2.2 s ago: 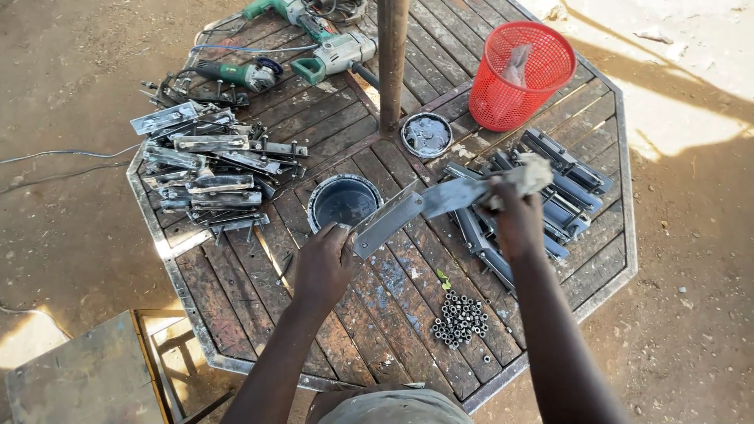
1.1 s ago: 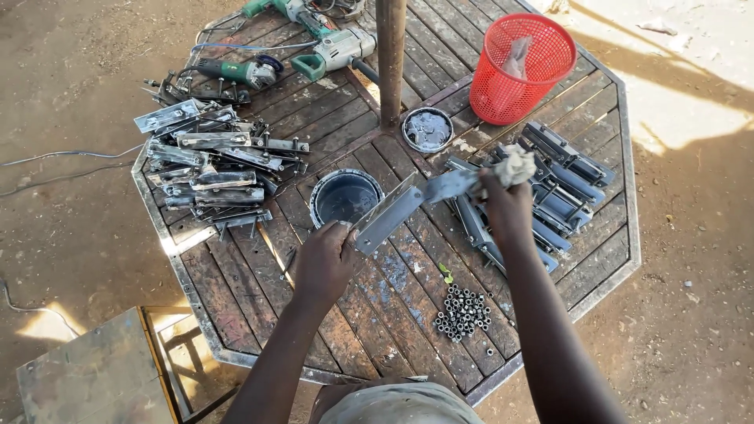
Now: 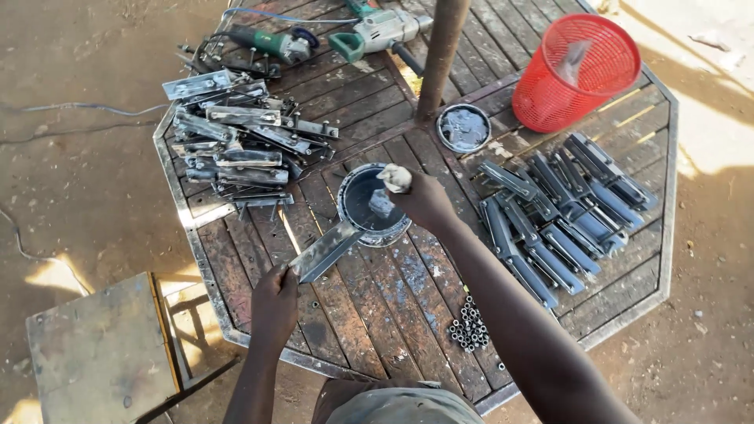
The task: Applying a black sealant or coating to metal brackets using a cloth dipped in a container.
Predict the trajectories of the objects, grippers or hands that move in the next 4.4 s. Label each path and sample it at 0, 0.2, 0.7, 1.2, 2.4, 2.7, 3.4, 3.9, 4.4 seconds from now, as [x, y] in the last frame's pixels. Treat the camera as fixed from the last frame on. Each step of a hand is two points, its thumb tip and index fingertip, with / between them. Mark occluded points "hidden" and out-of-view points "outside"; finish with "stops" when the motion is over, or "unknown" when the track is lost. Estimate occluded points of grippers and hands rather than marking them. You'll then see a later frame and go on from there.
grey metal angle bracket: [326, 251] [304, 259] [314, 243] [339, 249] [397, 228] [394, 226] [401, 226] [399, 223] [399, 220]
paintbrush with rag around its handle: [389, 191] [365, 187] [394, 184] [427, 204] [463, 208] [503, 197] [474, 191] [456, 199] [499, 182]
left hand: [291, 270]/[301, 271] [276, 278]/[281, 298] [279, 262]/[293, 268] [301, 267]/[314, 271] [360, 227]/[365, 246] [352, 232]/[362, 248] [353, 230]/[361, 247] [356, 223]/[366, 238] [353, 225]/[363, 240]
right hand: [389, 188]/[395, 179] [370, 193]/[369, 176] [401, 180]/[406, 178] [431, 203]/[431, 203] [468, 213]/[473, 202] [507, 188]/[514, 187] [469, 179]/[472, 177] [450, 198]/[451, 187] [495, 178]/[500, 179]

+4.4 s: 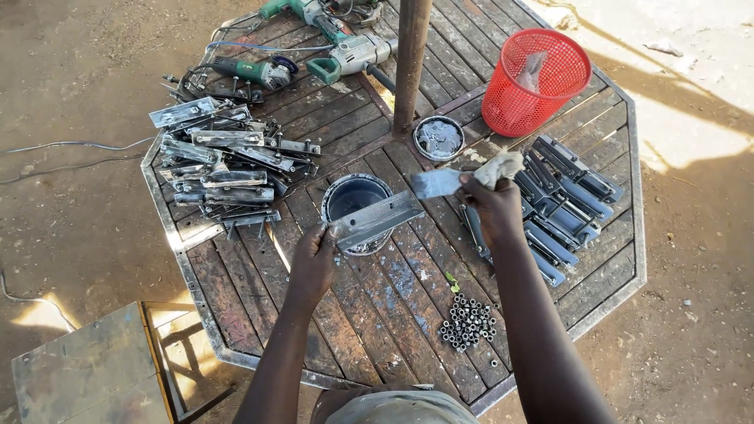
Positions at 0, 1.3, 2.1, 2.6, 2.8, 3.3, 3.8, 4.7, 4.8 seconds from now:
grey metal angle bracket: [376, 220] [381, 217] [382, 226] [381, 224] [386, 227] [376, 235] [324, 256] [247, 279] [243, 279]
paintbrush with rag around its handle: [465, 179] [464, 185] [500, 185] [480, 190] [485, 194] [490, 211] [471, 310] [433, 313] [433, 313]
left hand: [332, 228]/[343, 242] [341, 223]/[348, 241] [343, 221]/[347, 236] [335, 229]/[347, 236] [343, 225]/[353, 231] [330, 236]/[337, 249] [305, 290]/[300, 290] [251, 321]/[247, 326] [247, 321]/[243, 326]
right hand: [461, 175]/[467, 176] [463, 191]/[469, 185] [500, 182]/[501, 178] [478, 197]/[480, 191] [487, 188]/[489, 188] [483, 211]/[487, 210] [472, 306]/[476, 306] [328, 292]/[331, 280] [317, 289]/[323, 276]

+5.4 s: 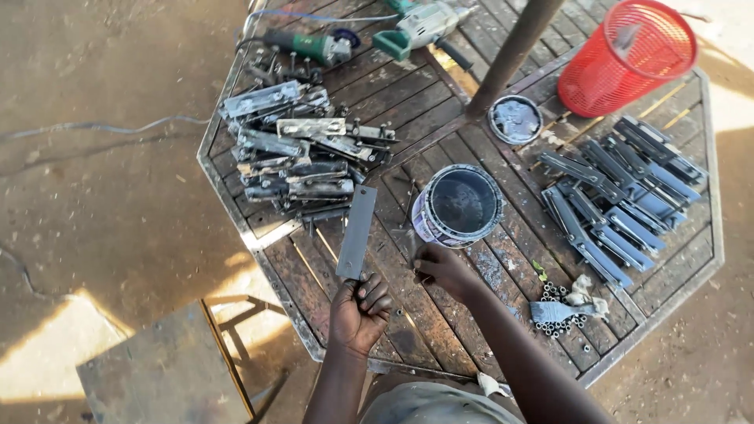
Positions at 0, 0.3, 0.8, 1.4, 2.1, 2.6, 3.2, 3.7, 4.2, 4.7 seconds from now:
grey metal angle bracket: [357, 232] [373, 205] [392, 187] [401, 190] [418, 194] [455, 206] [463, 260] [441, 258] [435, 206] [424, 235]
metal plate with two bolts: [417, 261] [445, 213] [460, 194] [463, 200] [479, 204] [469, 216] [453, 232] [450, 254] [446, 211] [435, 243]
left hand: [361, 277]/[361, 283] [380, 254]/[375, 260] [401, 243]/[394, 244] [410, 245]/[403, 247] [424, 246]/[417, 253] [446, 260]/[441, 266] [430, 270]/[427, 275] [422, 232]/[416, 243] [427, 264]/[440, 287] [434, 253]/[450, 267]
right hand: [416, 265]/[417, 263] [453, 227]/[443, 212] [470, 211]/[460, 191] [471, 219]/[463, 200] [486, 225]/[479, 207] [470, 228]/[479, 217] [467, 230]/[447, 221] [464, 257]/[469, 263] [455, 211]/[445, 224] [440, 243]/[434, 259]

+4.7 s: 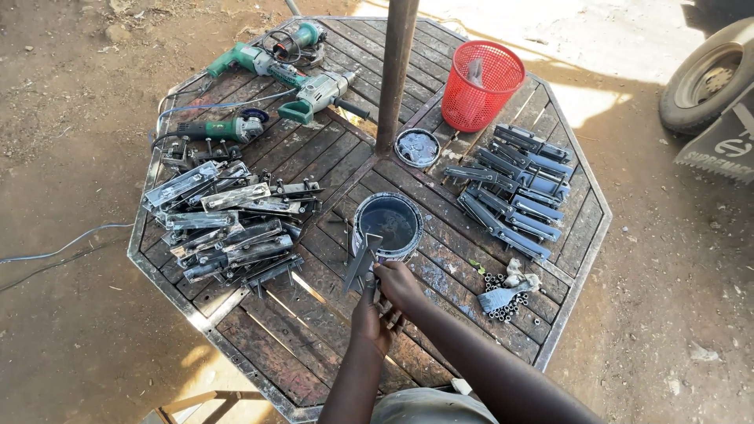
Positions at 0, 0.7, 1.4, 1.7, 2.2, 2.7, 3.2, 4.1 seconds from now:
grey metal angle bracket: [359, 264] [357, 273] [375, 280] [368, 276] [379, 276] [366, 258] [343, 270] [374, 253]
paintbrush with rag around its handle: [509, 292] [509, 292] [509, 292] [514, 291] [510, 295] [499, 206] [385, 202] [460, 196]
metal plate with two bolts: [372, 269] [375, 303] [361, 290] [356, 285] [366, 288] [352, 273] hidden hidden
left hand: [371, 276]/[391, 285] [373, 274]/[375, 300] [385, 288]/[376, 313] [372, 292]/[365, 323] [379, 290]/[376, 315] [374, 267]/[337, 286] [349, 260]/[310, 295] [378, 239]/[337, 272]
right hand: [375, 266]/[375, 282] [371, 283]/[363, 292] [432, 293]/[425, 291] [519, 293]/[521, 302] [512, 284]/[521, 298] [491, 220]/[489, 222] [385, 211]/[396, 212] [453, 190]/[457, 198]

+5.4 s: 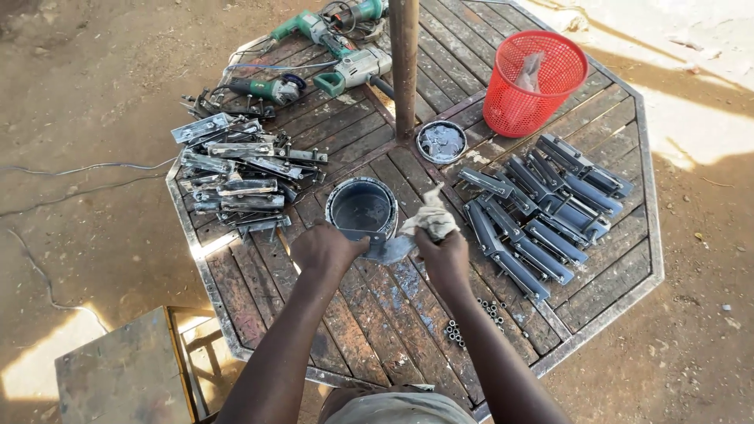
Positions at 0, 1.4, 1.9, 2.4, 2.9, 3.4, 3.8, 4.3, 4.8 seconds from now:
paintbrush with rag around its handle: [412, 236] [418, 224] [420, 215] [420, 206] [420, 214] [408, 218] [413, 211] [429, 209] [442, 219]
left hand: [371, 240]/[327, 245] [335, 243]/[337, 274] [339, 240]/[351, 279] [341, 236]/[350, 274] [342, 235]/[350, 275] [345, 234]/[352, 275] [350, 234]/[353, 271] [360, 238]/[344, 266] [360, 236]/[342, 270]
right hand: [415, 233]/[418, 244] [412, 209]/[421, 215] [420, 202]/[425, 207] [422, 191]/[429, 196] [422, 202]/[424, 206] [406, 203]/[409, 209] [415, 197]/[415, 204] [432, 193]/[434, 197] [447, 207]/[448, 209]

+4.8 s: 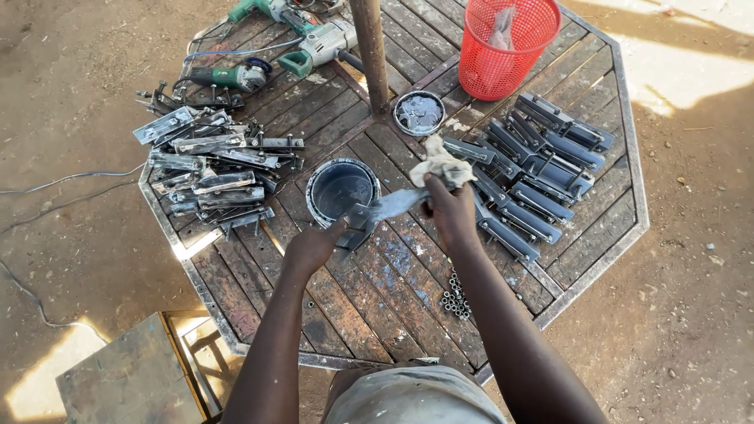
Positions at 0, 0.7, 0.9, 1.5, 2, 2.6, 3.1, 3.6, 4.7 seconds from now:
grey metal angle bracket: [355, 226] [359, 224] [350, 224] [315, 281] [293, 296] [257, 285] [235, 264] [235, 240] [237, 228]
paintbrush with rag around its handle: [422, 190] [425, 194] [437, 189] [466, 223] [473, 280] stops
metal plate with two bolts: hidden hidden hidden hidden [281, 316] [245, 310] [220, 283] [216, 253] [217, 234]
metal plate with two bolts: hidden hidden hidden hidden hidden [318, 195] [317, 240] [303, 254] [282, 218]
left hand: [343, 217]/[330, 254] [349, 214]/[332, 242] [336, 212]/[323, 231] [304, 263]/[293, 300] [277, 297]/[287, 329] [240, 297]/[254, 316] [214, 271]/[226, 289] [215, 233]/[232, 253] [228, 249]/[210, 234]
right hand: [426, 177]/[428, 179] [424, 183]/[426, 188] [449, 174]/[446, 178] [452, 231]/[464, 231] [487, 278]/[491, 289] [329, 245]/[331, 243] [311, 258]/[324, 248] [307, 261]/[311, 260] [279, 190]/[275, 205]

